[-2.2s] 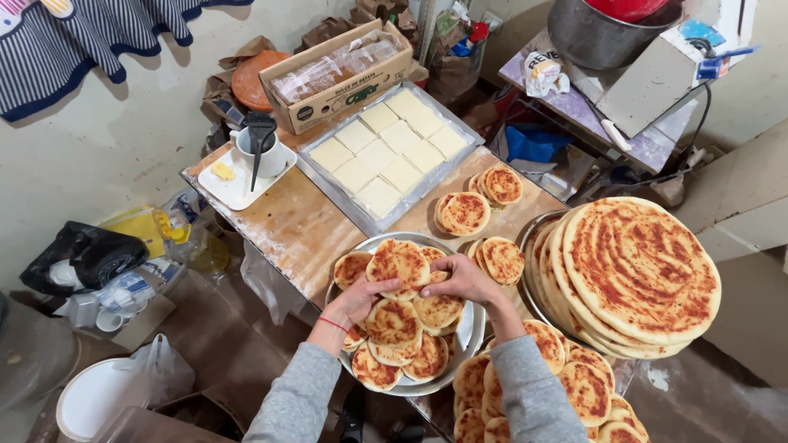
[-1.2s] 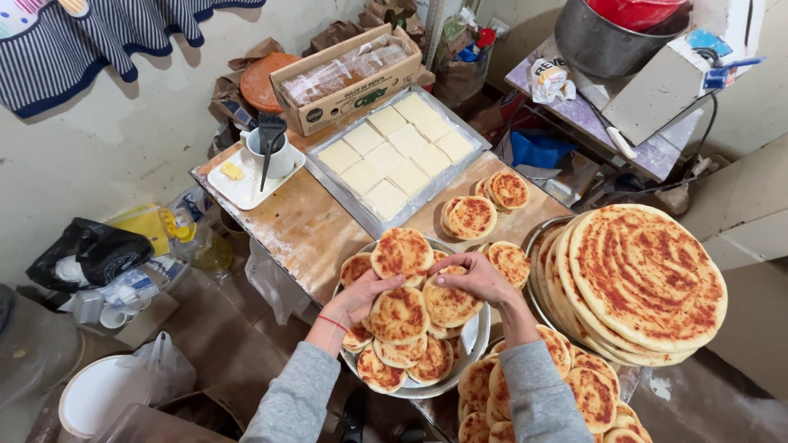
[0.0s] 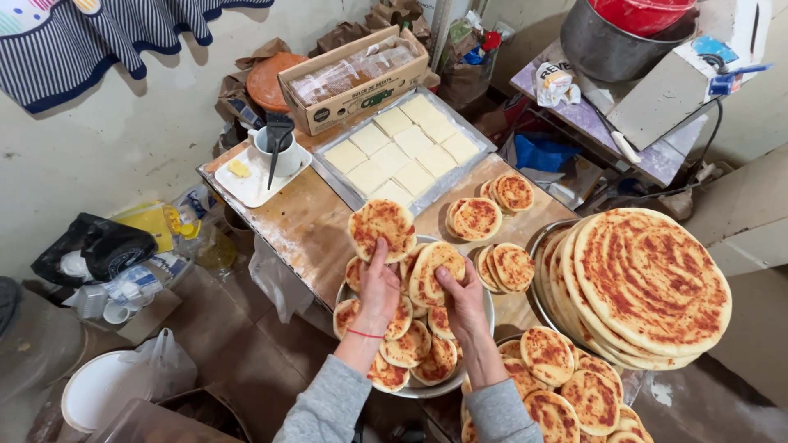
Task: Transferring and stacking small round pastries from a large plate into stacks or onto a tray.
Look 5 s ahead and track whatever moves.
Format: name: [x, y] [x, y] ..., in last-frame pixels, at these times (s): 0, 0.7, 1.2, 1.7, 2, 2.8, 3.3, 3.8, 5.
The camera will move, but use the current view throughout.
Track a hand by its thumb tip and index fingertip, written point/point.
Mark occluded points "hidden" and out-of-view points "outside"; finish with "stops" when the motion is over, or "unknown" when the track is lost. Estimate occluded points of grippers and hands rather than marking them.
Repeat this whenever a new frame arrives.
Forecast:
stack of small round pastries: [382, 230] [359, 227] [325, 223] [320, 213] [316, 223] [320, 219] [320, 219] [321, 222] [317, 210]
small round pastries: [435, 273] [424, 271] [395, 243] hidden hidden hidden hidden hidden hidden
small round pastry: hidden hidden hidden hidden [364, 270] [364, 263] [318, 246] hidden hidden
small round pastries: hidden hidden hidden hidden [401, 270] [401, 290] [406, 277] [399, 260] hidden
left hand: [381, 241]/[391, 229] [358, 237]/[363, 224] [329, 229]/[334, 219] [322, 215]/[320, 213] [325, 223]/[311, 220] [369, 261]/[359, 251] [306, 235]/[303, 232] [307, 211]/[307, 211] [308, 221]/[304, 219]
right hand: [442, 269]/[444, 251] [427, 270]/[433, 246] [397, 234]/[404, 217] [342, 209]/[350, 195] [395, 259]/[396, 238] [396, 284]/[393, 264] [408, 273]/[415, 264] [412, 250]/[414, 240] [341, 209]/[341, 211]

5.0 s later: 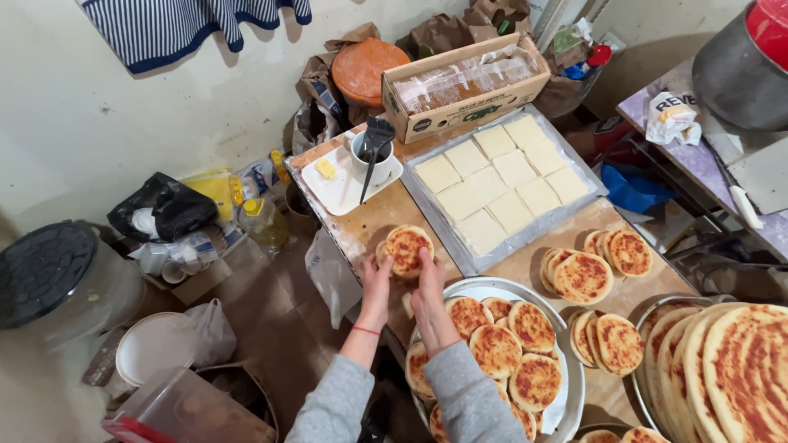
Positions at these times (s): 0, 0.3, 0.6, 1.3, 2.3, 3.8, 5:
stack of small round pastries: [406, 252] [404, 219] stops
stack of small round pastries: hidden hidden hidden [500, 358] [495, 353] [488, 324] [429, 355]
left hand: [389, 257]/[381, 250] [390, 228]/[374, 221] [421, 271]/[405, 252] [498, 367]/[500, 338] [492, 353]/[496, 334] [451, 316]/[462, 301] [402, 348]/[422, 331]
right hand: [425, 248]/[421, 247] [414, 229]/[413, 220] [475, 284]/[474, 268] [528, 338]/[508, 307] [548, 373]/[518, 362] [506, 328]/[515, 305] [494, 392]/[491, 361]

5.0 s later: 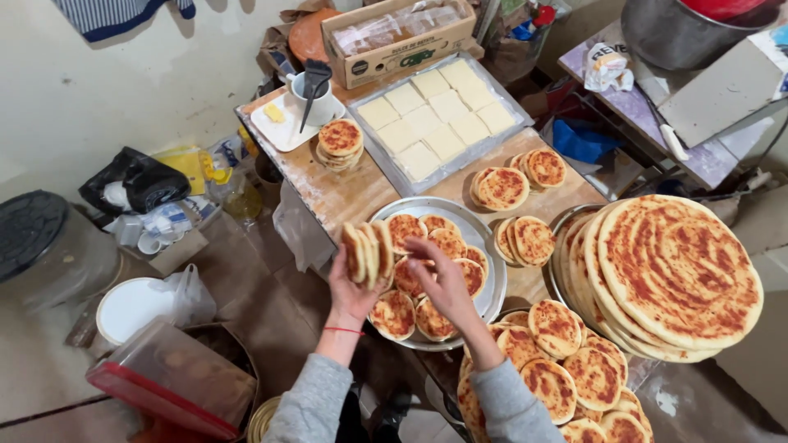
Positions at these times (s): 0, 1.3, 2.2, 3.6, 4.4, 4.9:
stack of small round pastries: [367, 253] [386, 268] [393, 254] [416, 273] [382, 241] [348, 182]
small round pastry: hidden [438, 208] [434, 220] [498, 270] hidden hidden
left hand: [342, 247]/[361, 235] [361, 261]/[379, 255] [371, 249]/[389, 239] [391, 264]/[409, 259] [352, 234]/[375, 219] [342, 174]/[334, 168]
right hand: [411, 261]/[410, 239] [446, 209]/[452, 206] [451, 213]/[454, 205] [510, 261]/[510, 258] [394, 247]/[412, 222] [475, 246]/[479, 233]

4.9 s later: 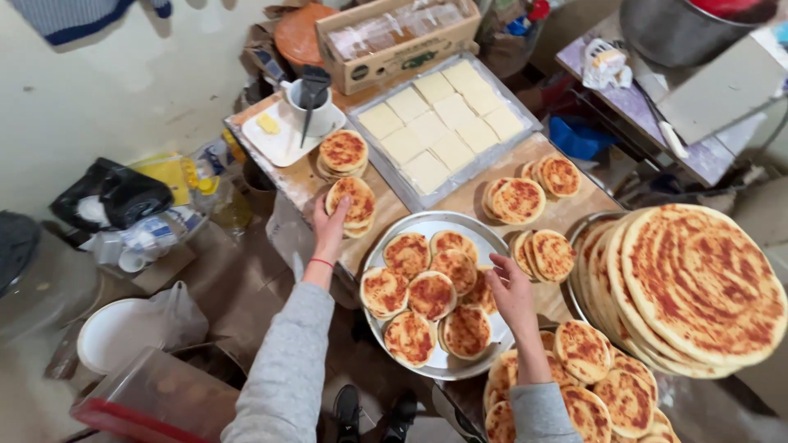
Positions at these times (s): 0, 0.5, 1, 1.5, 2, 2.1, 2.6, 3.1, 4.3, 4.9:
stack of small round pastries: [384, 292] [390, 291] [402, 277] [412, 291] [413, 288] [419, 289] [427, 298] [404, 285] [429, 281] [446, 278]
small round pastry: [432, 294] [433, 294] [453, 282] [455, 271] [475, 265] [472, 287] [464, 308] hidden hidden hidden
small round pastry: hidden hidden hidden hidden hidden hidden [503, 294] [503, 294] [503, 294] [484, 292]
left hand: [347, 198]/[335, 189] [393, 285]/[374, 261] [398, 275]/[385, 266] [421, 289]/[417, 280] [406, 269]/[408, 261] [415, 270]/[416, 257] [412, 275]/[431, 277] [376, 269]/[402, 266] [397, 261]/[428, 258] [417, 264]/[439, 262]
right hand: [490, 270]/[492, 254] [437, 289]/[448, 272] [463, 277]/[467, 268] [467, 269]/[472, 259] [495, 262]/[498, 254] [485, 278]/[490, 263] [460, 303]/[482, 292] [455, 264]/[473, 250] [435, 293]/[455, 270] [475, 272]/[488, 263]

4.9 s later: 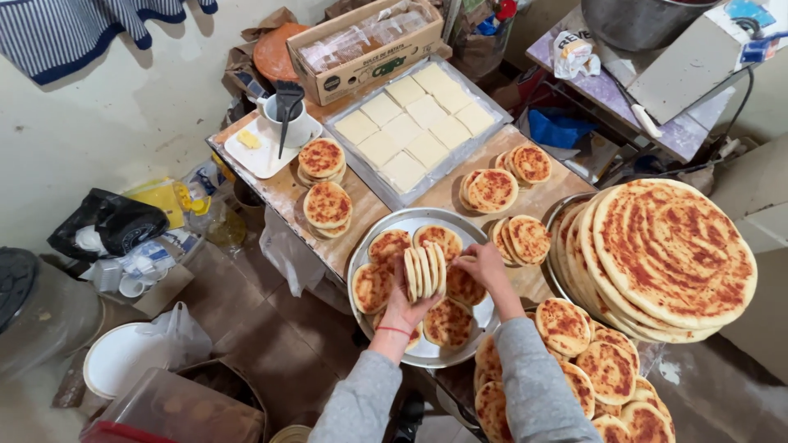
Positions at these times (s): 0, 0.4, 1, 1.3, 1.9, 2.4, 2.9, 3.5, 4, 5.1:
round metal tray: [426, 287] [426, 287] [426, 287] [426, 287] [431, 283] [400, 239] [354, 210] [386, 215] [364, 269] [323, 308]
stack of small round pastries: [424, 271] [427, 264] [430, 264] [407, 269] [303, 277] [278, 284] [466, 267] [453, 263] stops
small round pastry: [465, 282] [468, 287] [464, 254] [430, 252] hidden hidden hidden hidden hidden hidden
small round pastry: [437, 242] [437, 242] [437, 242] [437, 242] [437, 242] [437, 242] [437, 242] [437, 242] [363, 216] [374, 230]
left hand: [395, 260]/[417, 256] [399, 250]/[424, 248] [397, 256]/[421, 247] [372, 261]/[406, 250] [270, 269]/[294, 247] [270, 271]/[281, 258] [366, 255]/[389, 243] [285, 266]/[319, 244] [281, 297]/[296, 279] [218, 338]/[250, 318]
right hand: [455, 263]/[468, 253] [464, 263]/[474, 263] [478, 245]/[484, 250] [437, 262]/[442, 260] [418, 348]/[407, 350] [415, 339]/[409, 339] [393, 289]/[382, 295] [431, 300]/[424, 316] [390, 224]/[402, 181] [404, 222]/[400, 214]

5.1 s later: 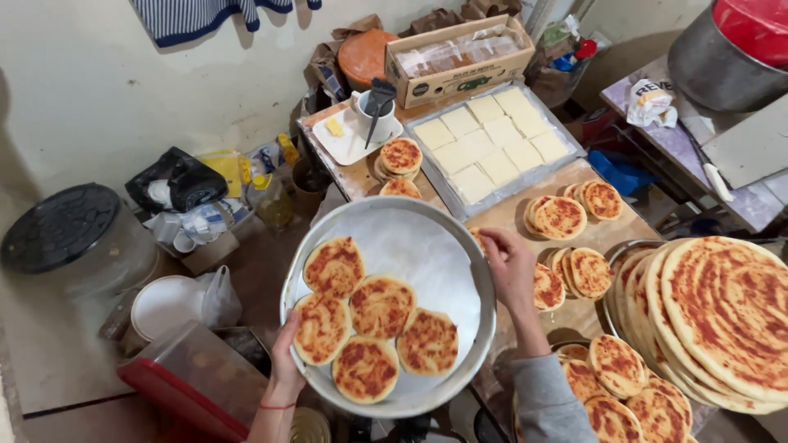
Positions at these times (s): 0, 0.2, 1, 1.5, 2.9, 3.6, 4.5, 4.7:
round metal tray: [388, 305] [400, 298] [412, 234] [345, 198] [430, 226] [390, 216] [405, 250] [349, 228]
small round pastry: [427, 341] [427, 341] [471, 283] [488, 227] hidden hidden hidden hidden
small round pastry: [382, 306] [382, 306] [382, 306] [382, 306] [488, 209] hidden hidden [480, 242]
small round pastry: [334, 267] [334, 267] [334, 267] [334, 267] [334, 267] [334, 267] [501, 190] [519, 215]
left hand: [292, 311]/[320, 299] [314, 300]/[335, 289] [341, 258]/[348, 243] [287, 245]/[298, 229] [357, 247]/[366, 238] [322, 250]/[326, 237] [335, 261]/[347, 254] [286, 264]/[292, 250]
right hand: [487, 239]/[484, 231] [459, 264]/[453, 246] [456, 254]/[442, 234] [511, 230]/[510, 213] [513, 196]/[511, 181] [500, 204]/[514, 184] [512, 181]/[524, 174] [531, 213]/[543, 206]

